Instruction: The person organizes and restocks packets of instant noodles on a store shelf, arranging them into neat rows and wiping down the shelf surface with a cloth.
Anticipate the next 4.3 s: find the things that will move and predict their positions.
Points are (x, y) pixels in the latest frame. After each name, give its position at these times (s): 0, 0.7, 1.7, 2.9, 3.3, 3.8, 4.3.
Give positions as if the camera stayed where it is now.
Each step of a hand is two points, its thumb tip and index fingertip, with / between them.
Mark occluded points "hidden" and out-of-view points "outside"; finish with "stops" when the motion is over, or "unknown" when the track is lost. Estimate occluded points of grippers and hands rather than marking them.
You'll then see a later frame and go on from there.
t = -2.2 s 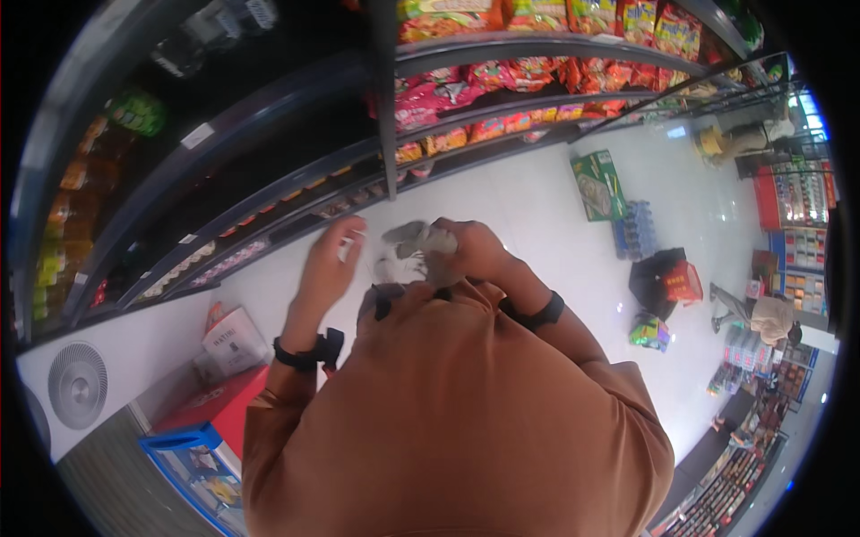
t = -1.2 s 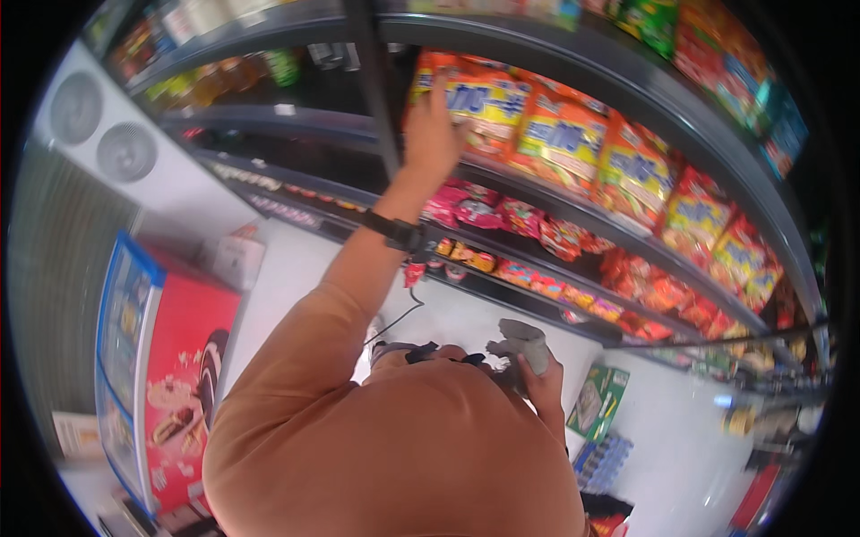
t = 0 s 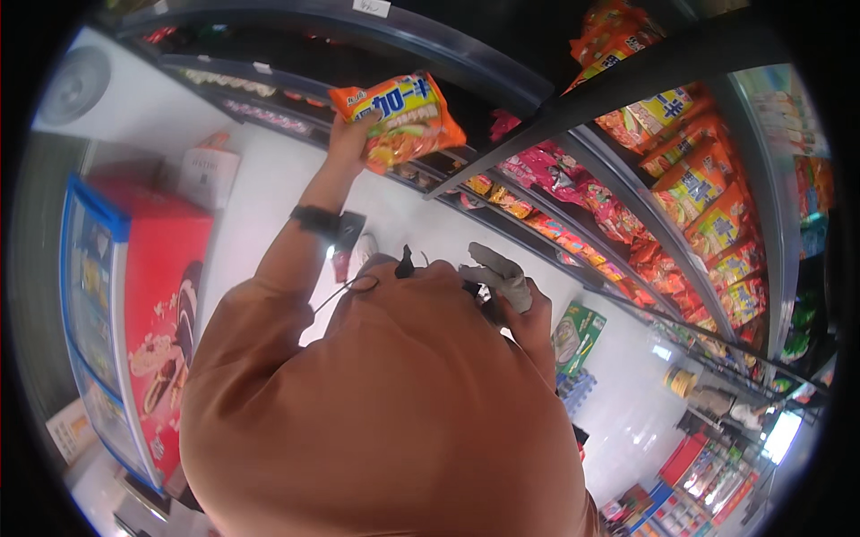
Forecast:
grey cloth: (497, 277) (481, 210) hidden (514, 25) stops
orange noodle packet: (400, 121) (421, 111) stops
orange noodle packet: (656, 114) (656, 114) (620, 95) (428, 153) (395, 94) (394, 99) (464, 117)
orange noodle packet: (695, 185) (695, 185) (695, 185) (695, 185) (695, 185) (674, 159) (620, 144)
left hand: (380, 111)/(366, 99) (438, 227)/(470, 169) (407, 100)/(403, 72) (407, 133)/(409, 123) (388, 83)/(384, 82) (399, 98)/(370, 98) (533, 218)/(526, 142)
right hand: (499, 292)/(507, 281) (486, 231)/(498, 186) (604, 88)/(647, 78) (571, 275)/(600, 258) (634, 252)/(645, 243) (645, 158)/(697, 164) (617, 216)/(632, 200)

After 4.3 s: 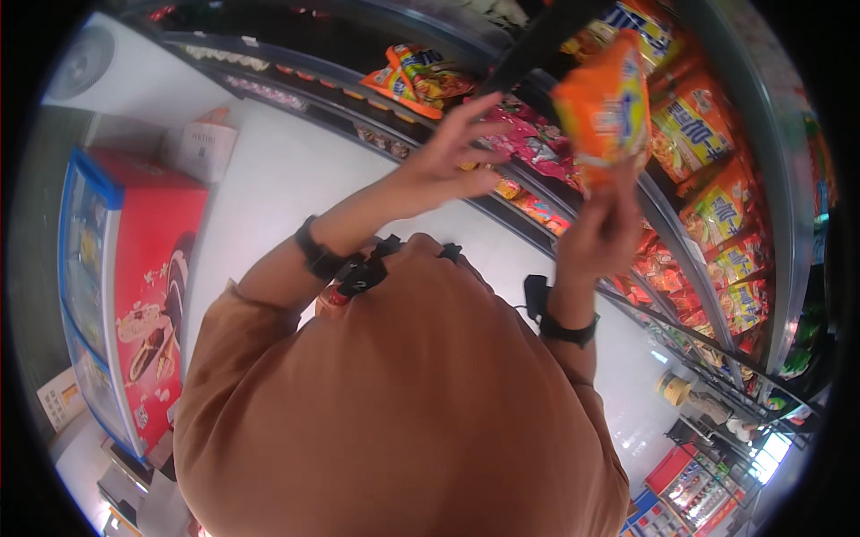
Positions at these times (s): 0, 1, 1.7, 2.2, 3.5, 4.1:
orange noodle packet: (607, 110) (418, 79) (424, 78) (424, 78) hidden hidden
orange noodle packet: (691, 132) (691, 132) (729, 208) (492, 182) (415, 84) (415, 84)
orange noodle packet: hidden (687, 131) (687, 131) (687, 131) (686, 124) (655, 159)
left hand: (496, 178)/(496, 100) (426, 53)/(426, 56) (424, 138)/(432, 123) (471, 178)/(481, 163) (391, 106)/(397, 111) (486, 184)/(502, 116)
right hand: (599, 184)/(616, 166) (638, 233)/(653, 229) (682, 180)/(686, 206) (451, 235)/(463, 227) (641, 111)/(652, 125) (625, 177)/(625, 210)

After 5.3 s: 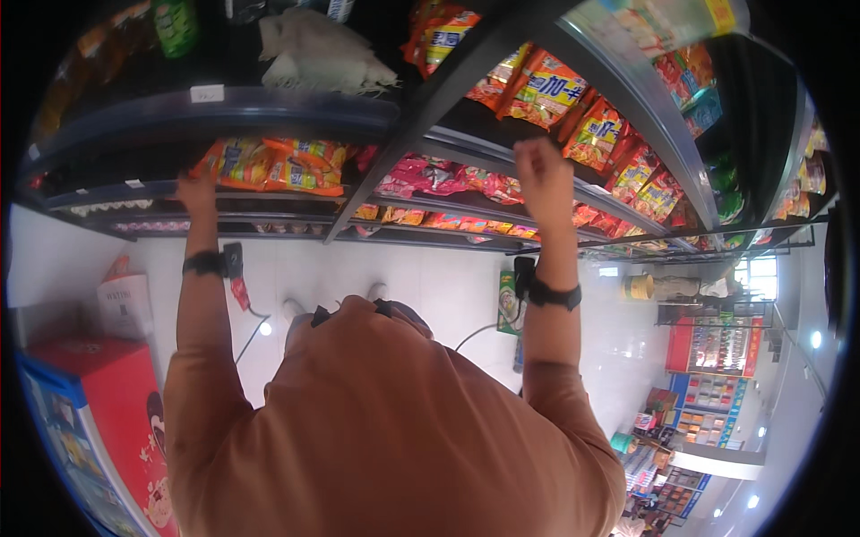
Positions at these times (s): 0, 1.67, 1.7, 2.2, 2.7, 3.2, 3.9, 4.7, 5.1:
orange noodle packet: (544, 91) (224, 203) (218, 193) (233, 164) (231, 157) stops
orange noodle packet: (464, 51) (464, 51) (464, 51) (464, 51) (442, 59) (520, 135) (217, 165) (237, 147) (237, 147)
orange noodle packet: hidden hidden hidden (547, 82) (547, 82) (547, 82) (547, 82) (538, 76) (533, 95)
left hand: (202, 166)/(185, 169) (219, 206)/(235, 197) (213, 194)/(228, 186) (216, 156)/(225, 157) (247, 253)/(253, 242) (388, 208)/(392, 190) (204, 168)/(209, 164) (254, 230)/(266, 232) (284, 263)/(293, 259)
right hand: (515, 145)/(520, 150) (335, 317)/(316, 299) (339, 313)/(320, 295) (472, 174)/(477, 164) (469, 79)/(478, 97) (567, 176)/(553, 158) (394, 291)/(397, 286) (505, 72)/(517, 81) (525, 85)/(526, 87)

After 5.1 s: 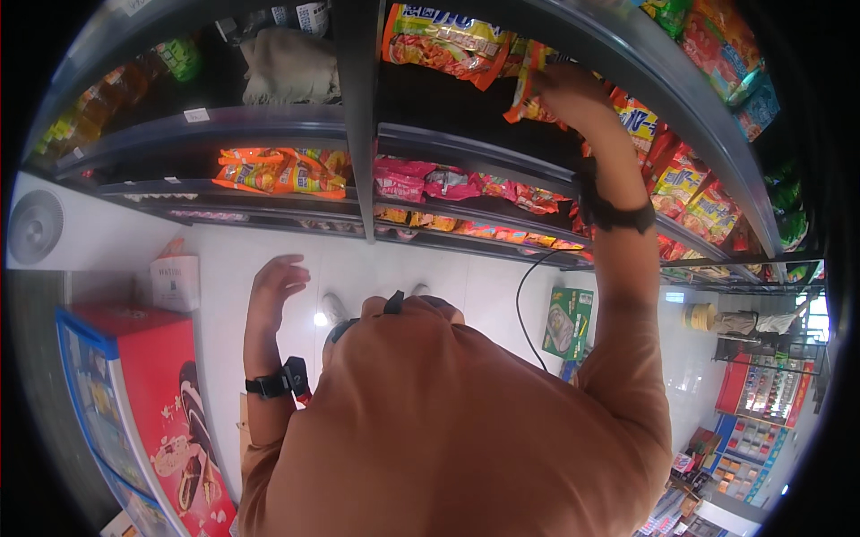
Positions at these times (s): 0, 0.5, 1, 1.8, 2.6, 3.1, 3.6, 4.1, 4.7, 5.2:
orange noodle packet: (548, 87) (395, 240) (197, 196) (201, 172) (201, 172) (201, 172) (201, 172) hidden hidden hidden
orange noodle packet: (446, 40) (446, 40) (446, 40) (476, 47) (464, 45) (556, 135) (223, 211) (207, 165) stops
orange noodle packet: hidden hidden hidden (544, 55) (544, 55) hidden hidden hidden (539, 66) (541, 73)
left hand: (285, 256)/(299, 254) (389, 261)/(410, 202) (180, 197)/(192, 190) (258, 223)/(264, 220) (320, 235)/(328, 235) (275, 231)/(288, 223) (218, 217)/(230, 197) (206, 163)/(212, 158) (278, 237)/(290, 232) (293, 241)/(304, 235)
right hand: (538, 75)/(545, 79) (386, 292)/(401, 290) (321, 292)/(329, 284) (502, 65)/(521, 86) (475, 53)/(486, 59) (595, 192)/(590, 177) (318, 253)/(315, 259) (333, 244)/(335, 242) (563, 39)/(572, 20) (570, 66)/(579, 35)

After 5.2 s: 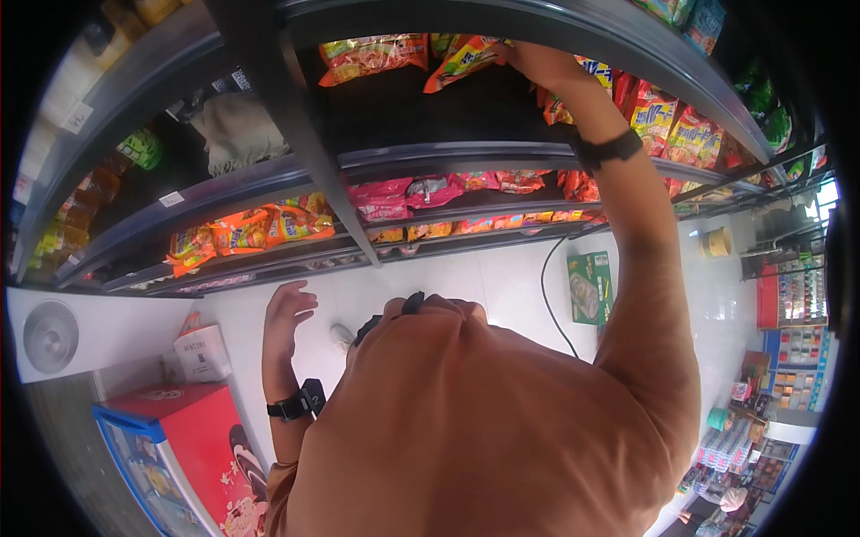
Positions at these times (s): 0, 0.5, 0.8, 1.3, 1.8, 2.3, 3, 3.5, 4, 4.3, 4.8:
orange noodle packet: (470, 59) (420, 258) (266, 313) (164, 263) (184, 249) stops
orange noodle packet: (591, 81) (591, 81) (591, 81) (591, 81) (591, 81) (581, 77) (562, 107) (367, 287) (210, 242) (236, 229) (238, 228)
left hand: (296, 290)/(305, 282) (374, 280)/(367, 238) (307, 304)/(296, 271) (177, 261)/(184, 254) (204, 225)/(224, 233) (283, 299)/(299, 302) (382, 258)/(369, 217) (359, 289)/(368, 272) (210, 239)/(222, 230) (232, 195)/(245, 189) (215, 205)/(237, 196)
right hand: (500, 40)/(496, 7) (499, 264)/(490, 244) (356, 309)/(335, 297) (316, 329)/(304, 314) (366, 333)/(362, 321) (547, 87)/(567, 102) (552, 127)/(558, 142) (407, 328)/(412, 319) (333, 325)/(339, 319) (349, 330)/(350, 326) (516, 156)/(519, 158)

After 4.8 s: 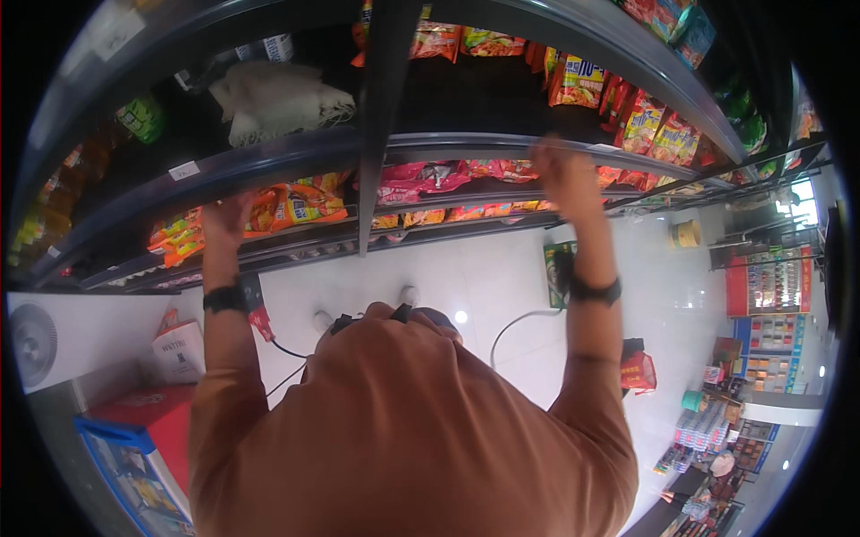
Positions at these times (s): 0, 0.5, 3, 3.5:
orange noodle packet: (579, 81) (576, 61) (182, 227) (182, 227)
left hand: (213, 185)/(237, 176) (293, 269)/(316, 267) (207, 256)/(193, 251) (278, 297)/(272, 287)
right hand: (539, 149)/(540, 151) (555, 64)/(562, 61) (547, 86)/(555, 84) (563, 68)/(564, 59)

